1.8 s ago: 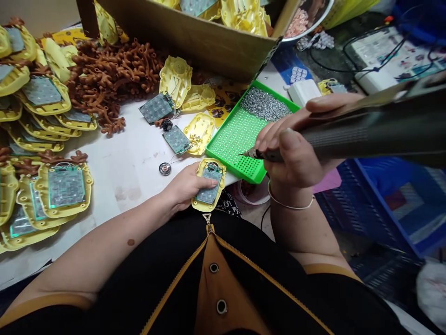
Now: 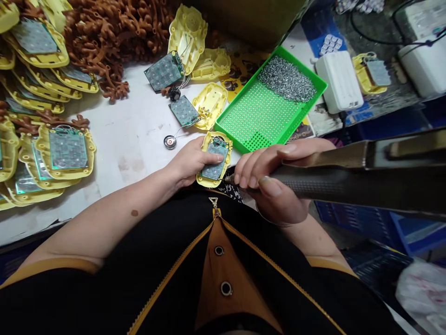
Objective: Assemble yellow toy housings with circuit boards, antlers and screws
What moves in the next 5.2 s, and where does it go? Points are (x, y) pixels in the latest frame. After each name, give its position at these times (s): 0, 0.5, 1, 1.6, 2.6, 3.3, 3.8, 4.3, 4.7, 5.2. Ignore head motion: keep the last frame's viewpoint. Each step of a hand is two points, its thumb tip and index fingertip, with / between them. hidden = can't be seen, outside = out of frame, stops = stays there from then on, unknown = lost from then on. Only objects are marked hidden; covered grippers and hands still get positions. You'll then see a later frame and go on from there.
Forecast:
electric screwdriver: (355, 175) (349, 174) (349, 160) (344, 187) hidden hidden hidden hidden hidden hidden
yellow housing with circuit board: (214, 159) (213, 159) (214, 160) (211, 158) (228, 192) (228, 199) (227, 199) (199, 157) stops
left hand: (228, 162)/(225, 148) (226, 162)/(223, 147) (226, 163)/(221, 146) (224, 159)/(220, 146) (215, 201)/(249, 188) (216, 207)/(250, 196) (217, 208)/(248, 196) (213, 157)/(209, 141) stops
right hand: (255, 185)/(290, 160) (253, 185)/(276, 154) (247, 174)/(271, 147) (243, 180)/(248, 185) unknown

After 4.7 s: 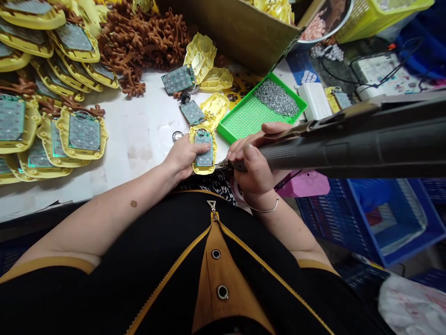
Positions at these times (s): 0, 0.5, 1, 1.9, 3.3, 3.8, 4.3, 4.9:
yellow housing with circuit board: (203, 150) (203, 150) (204, 150) (202, 149) (205, 150) (204, 149) (145, 149) (142, 155)
left hand: (216, 149)/(213, 136) (215, 149)/(213, 137) (215, 150)/(212, 138) (218, 148)/(212, 134) (215, 149)/(211, 135) (217, 152)/(214, 140) (151, 147)/(154, 135) (147, 153)/(153, 139)
right hand: (244, 151)/(266, 129) (240, 150)/(257, 129) (240, 151)/(254, 130) (266, 134)/(275, 113) (235, 148)/(241, 129) (257, 146)/(287, 111) (335, 138)/(390, 110) (175, 138)/(176, 140)

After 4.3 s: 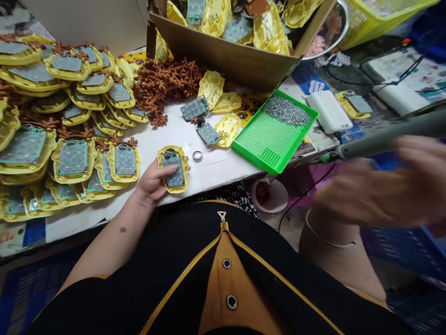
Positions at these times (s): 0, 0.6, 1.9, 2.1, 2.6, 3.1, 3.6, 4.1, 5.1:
yellow housing with circuit board: (174, 169) (171, 174) (161, 171) (165, 170) (164, 169) (155, 148) (175, 152) (179, 151) (183, 161)
brown plastic antlers: hidden hidden (157, 117) (169, 116) (170, 92) (188, 143) (190, 112) (190, 116) (187, 133)
left hand: (179, 168)/(180, 157) (176, 173)/(178, 160) (168, 166)/(174, 160) (169, 164)/(175, 159) (168, 163)/(171, 158) (163, 145)/(165, 136) (186, 147)/(186, 141) (191, 148)/(191, 143) (196, 161)/(192, 154)
right hand: (350, 151)/(401, 122) (196, 156)/(196, 158) (155, 121)/(158, 122) (164, 102)/(167, 111) (171, 93)/(172, 93) (175, 130)/(176, 144) (196, 116)/(199, 117) (194, 115)/(196, 118) (182, 131)/(184, 127)

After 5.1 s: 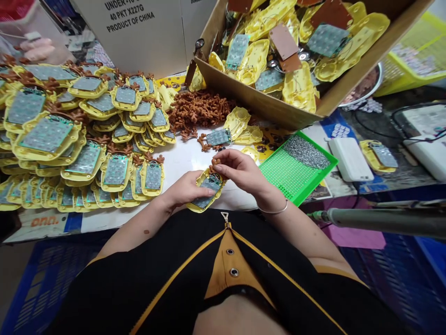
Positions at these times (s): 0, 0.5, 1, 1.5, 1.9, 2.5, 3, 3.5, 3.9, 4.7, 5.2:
yellow housing with circuit board: (207, 191) (207, 193) (167, 146) (125, 96) stops
yellow housing shell: (237, 121) (237, 121) (237, 121) (236, 121) (233, 120) (205, 129) (175, 135) (166, 134) (168, 148) (189, 171) (199, 172)
circuit board with keypad: (218, 138) (218, 138) (218, 138) (218, 138) (212, 135) (212, 161) (198, 165) (196, 166) (192, 178) (206, 203) (213, 210)
small round speaker: hidden hidden hidden hidden hidden hidden hidden hidden (213, 168) (204, 163) (210, 158)
right hand: (212, 168)/(212, 162) (215, 166)/(215, 157) (208, 165)/(209, 164) (243, 136)/(234, 123) (238, 129)/(231, 137) (217, 141)/(208, 143) (206, 154)/(200, 147) (205, 164)/(197, 143) (209, 176)/(207, 163) (219, 171)/(206, 169) (218, 166)/(209, 160)

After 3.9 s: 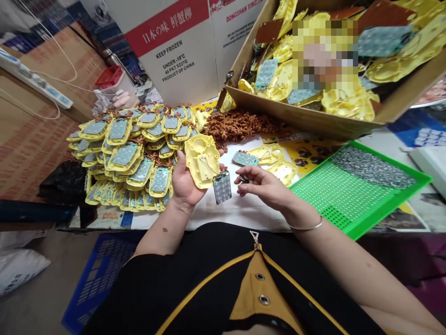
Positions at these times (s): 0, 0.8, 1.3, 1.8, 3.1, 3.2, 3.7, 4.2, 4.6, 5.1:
yellow housing shell: (202, 160) (221, 179) (230, 180) (235, 184) (225, 192) (229, 195) (233, 196) (233, 195) (233, 196) (239, 201)
circuit board with keypad: (222, 187) (237, 212) (245, 219) (251, 207) (247, 181) (248, 172) (248, 167) (250, 170) (262, 175) (258, 172)
small round speaker: (243, 179) (233, 172) (238, 168) (240, 167) hidden hidden (235, 184) (229, 183) (236, 185) (241, 187)
left hand: (179, 147)/(207, 140) (191, 160)/(224, 160) (210, 162)/(243, 163) (223, 173)/(245, 170) (236, 176)/(233, 174) (236, 177)/(237, 180) (248, 191)/(241, 179) (246, 190)/(240, 178) (244, 191)/(238, 182) (249, 193)/(243, 188)
right hand: (239, 186)/(237, 174) (246, 180)/(234, 177) (246, 176)/(237, 170) (243, 172)/(239, 166) (251, 190)/(245, 175) (245, 175)/(248, 171) (245, 164)/(250, 172) (247, 171)/(250, 173) (263, 178)/(265, 179) (257, 173)/(261, 175)

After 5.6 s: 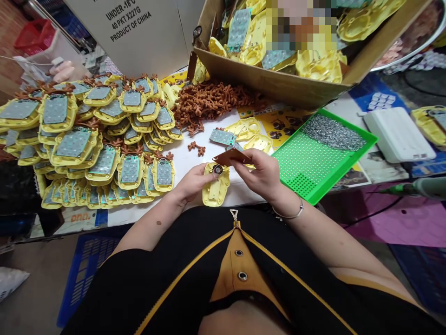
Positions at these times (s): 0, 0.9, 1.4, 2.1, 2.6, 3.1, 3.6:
yellow housing shell: (215, 184) (213, 183) (214, 181) (210, 181) (209, 180) (214, 180) (223, 177)
circuit board with keypad: (232, 157) (220, 177) (218, 181) (214, 182) (211, 180) (216, 181) (224, 178)
left hand: (225, 177)/(221, 171) (220, 176)/(222, 170) (219, 174)/(219, 168) (209, 178)/(215, 169) (217, 175)/(216, 168) (219, 178)/(220, 167) (233, 180)/(231, 168)
right hand: (230, 160)/(234, 161) (229, 182)/(220, 183) (227, 188)/(219, 188) (222, 190)/(216, 189) (222, 190)/(213, 187) (213, 196)/(208, 166) (228, 184)/(226, 158)

